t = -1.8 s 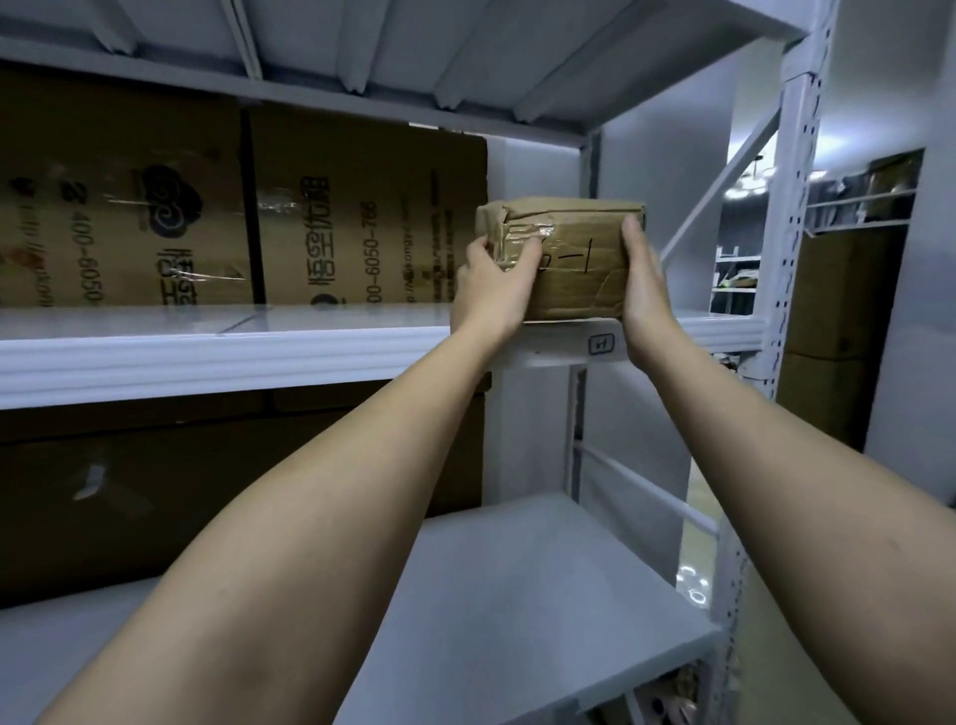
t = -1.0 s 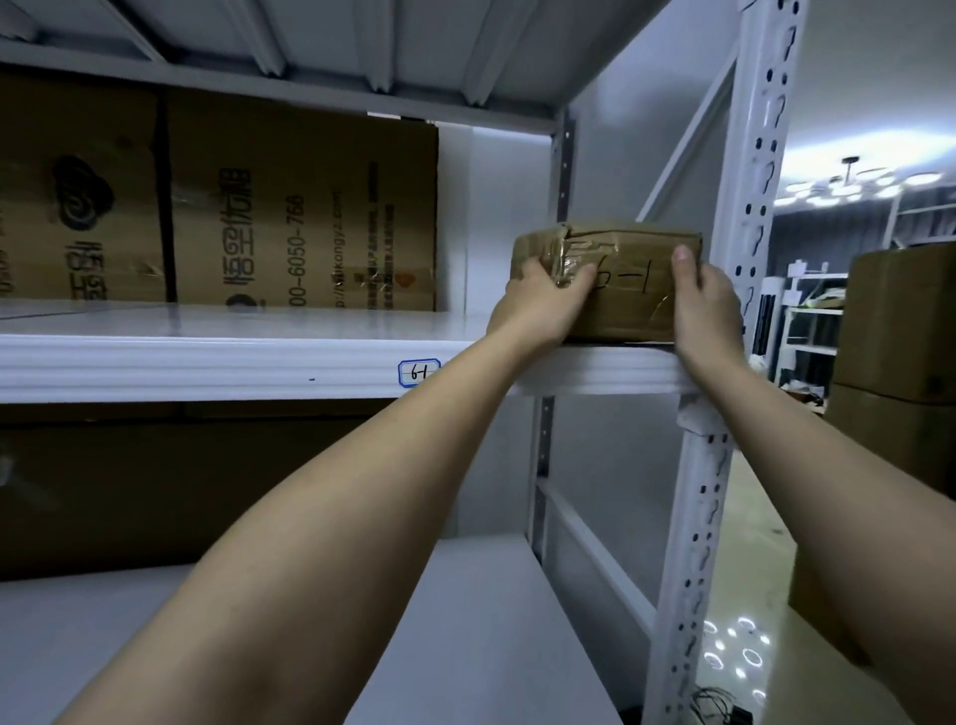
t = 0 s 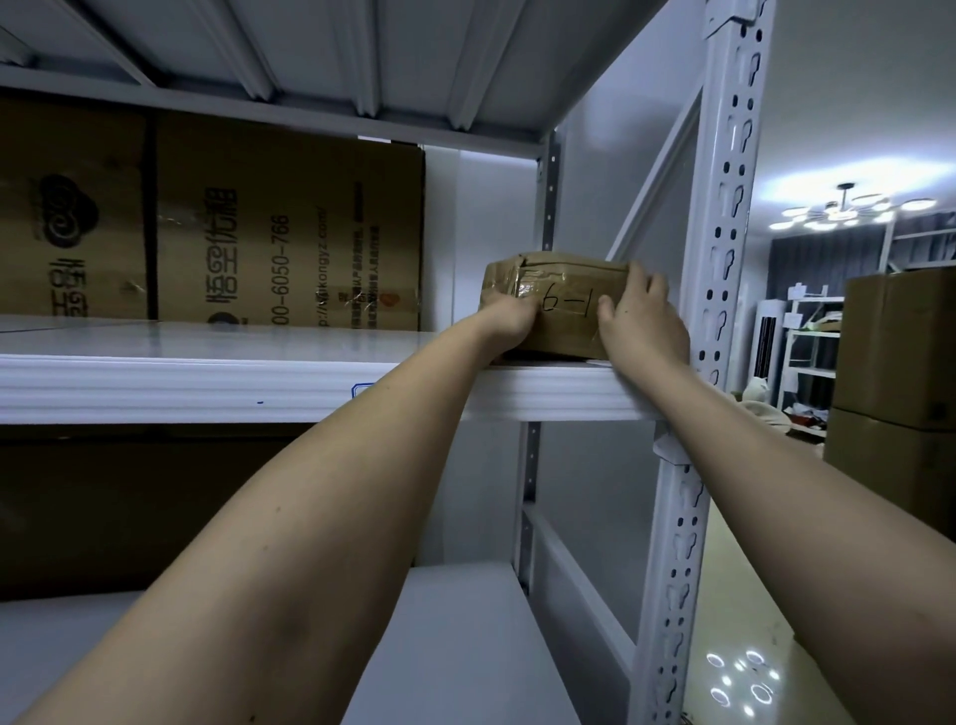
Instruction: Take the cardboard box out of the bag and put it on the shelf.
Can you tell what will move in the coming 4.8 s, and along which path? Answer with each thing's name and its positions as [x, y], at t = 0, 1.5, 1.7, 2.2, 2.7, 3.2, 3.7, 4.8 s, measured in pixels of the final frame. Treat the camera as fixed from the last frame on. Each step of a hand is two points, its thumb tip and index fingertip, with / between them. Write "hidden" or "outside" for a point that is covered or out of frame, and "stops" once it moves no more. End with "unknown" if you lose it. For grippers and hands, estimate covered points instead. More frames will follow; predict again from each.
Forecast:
left hand: [531, 295]/[496, 295] outside outside unknown
right hand: [609, 292]/[634, 259] outside outside unknown

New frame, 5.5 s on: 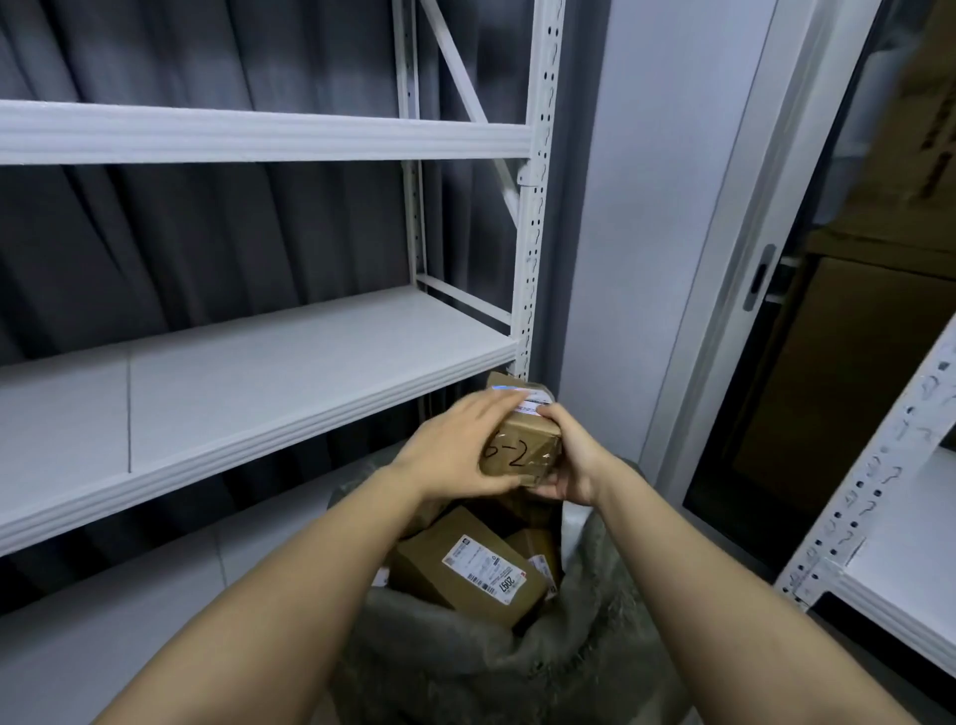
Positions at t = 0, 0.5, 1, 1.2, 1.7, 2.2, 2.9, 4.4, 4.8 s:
narrow cardboard box marked 6-2: [520, 433] [591, 471] outside outside hidden hidden hidden hidden hidden
left hand: [519, 471]/[526, 388] [573, 430]/[569, 473] outside outside unknown
right hand: [530, 407]/[515, 435] [622, 441]/[598, 472] outside outside unknown

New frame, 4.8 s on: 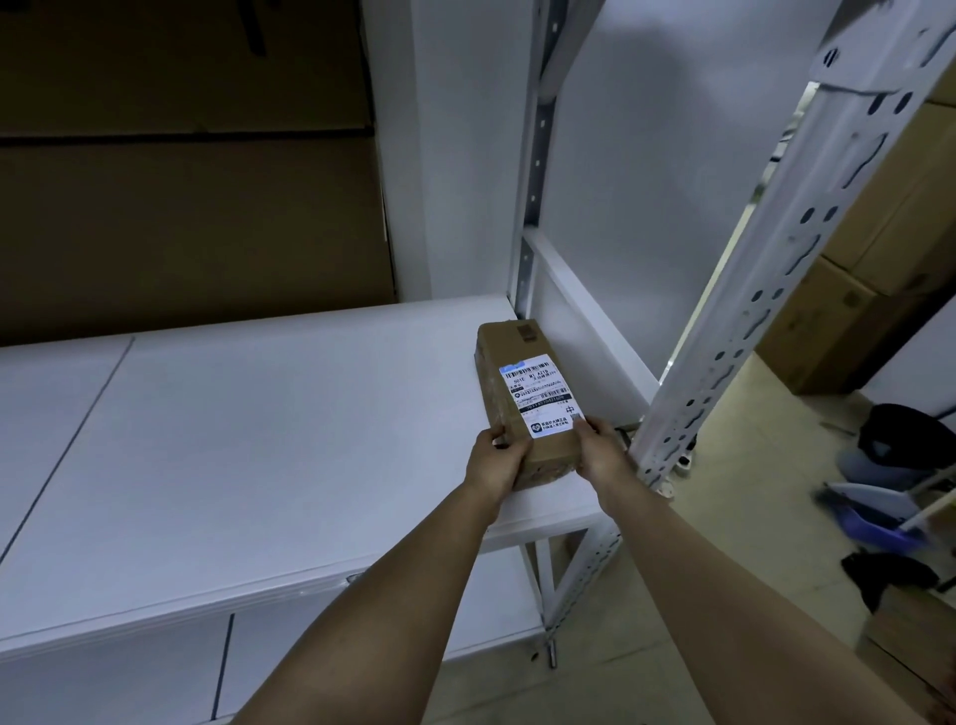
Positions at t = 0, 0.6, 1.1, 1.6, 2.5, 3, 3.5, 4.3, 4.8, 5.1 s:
left hand: [532, 433]/[507, 427] [468, 430]/[476, 443] [69, 476]/[97, 471] outside unknown
right hand: [572, 416]/[565, 415] [583, 388]/[580, 372] [208, 420]/[186, 427] outside unknown

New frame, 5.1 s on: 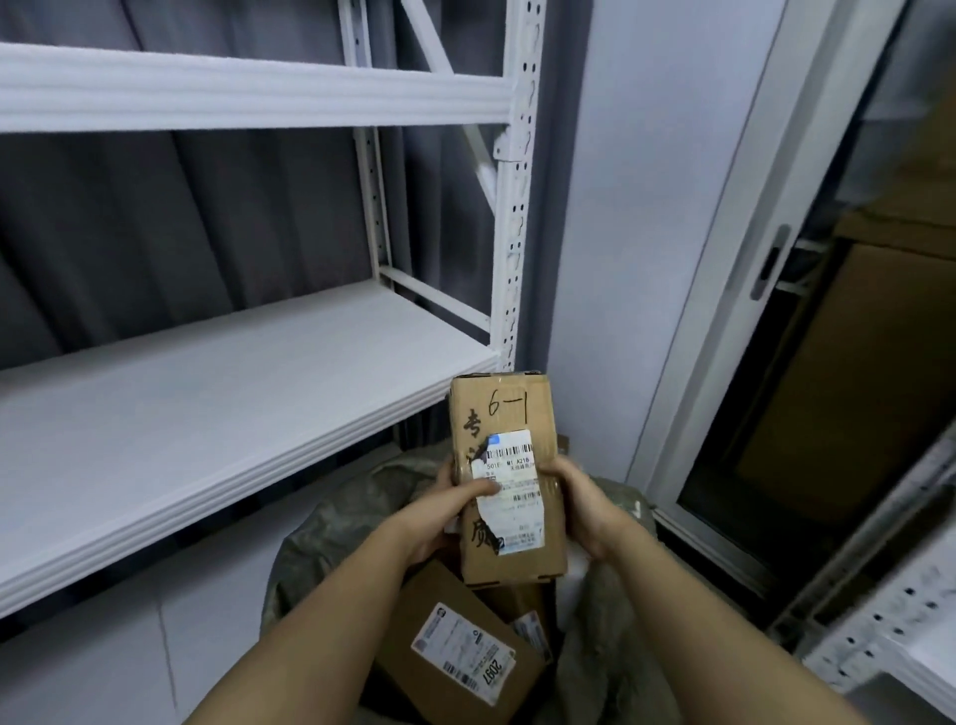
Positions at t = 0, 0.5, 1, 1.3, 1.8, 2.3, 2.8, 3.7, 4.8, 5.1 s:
long 6-1 cardboard box with torn label: [508, 478] [729, 563] outside hidden hidden hidden hidden hidden hidden hidden
left hand: [498, 487]/[469, 452] [727, 545]/[694, 524] outside unknown
right hand: [534, 459]/[525, 461] [786, 573]/[780, 559] unknown

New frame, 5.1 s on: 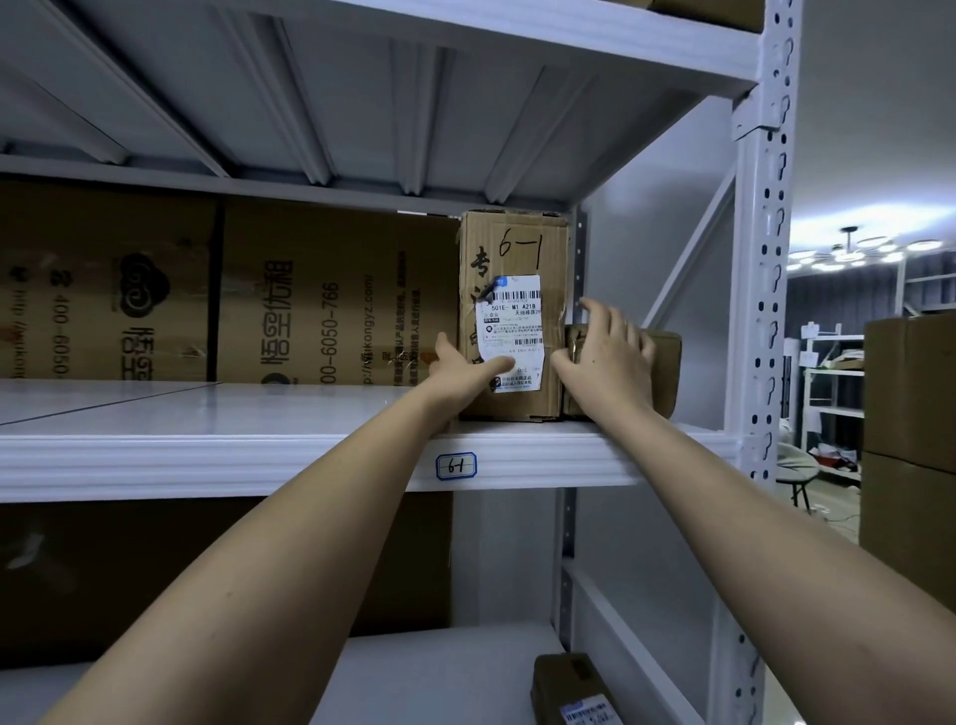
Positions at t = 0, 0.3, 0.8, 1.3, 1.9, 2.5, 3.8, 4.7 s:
left hand: [511, 356]/[440, 334] [403, 305]/[382, 290] outside unknown
right hand: [560, 342]/[583, 297] [489, 318]/[494, 284] outside outside unknown

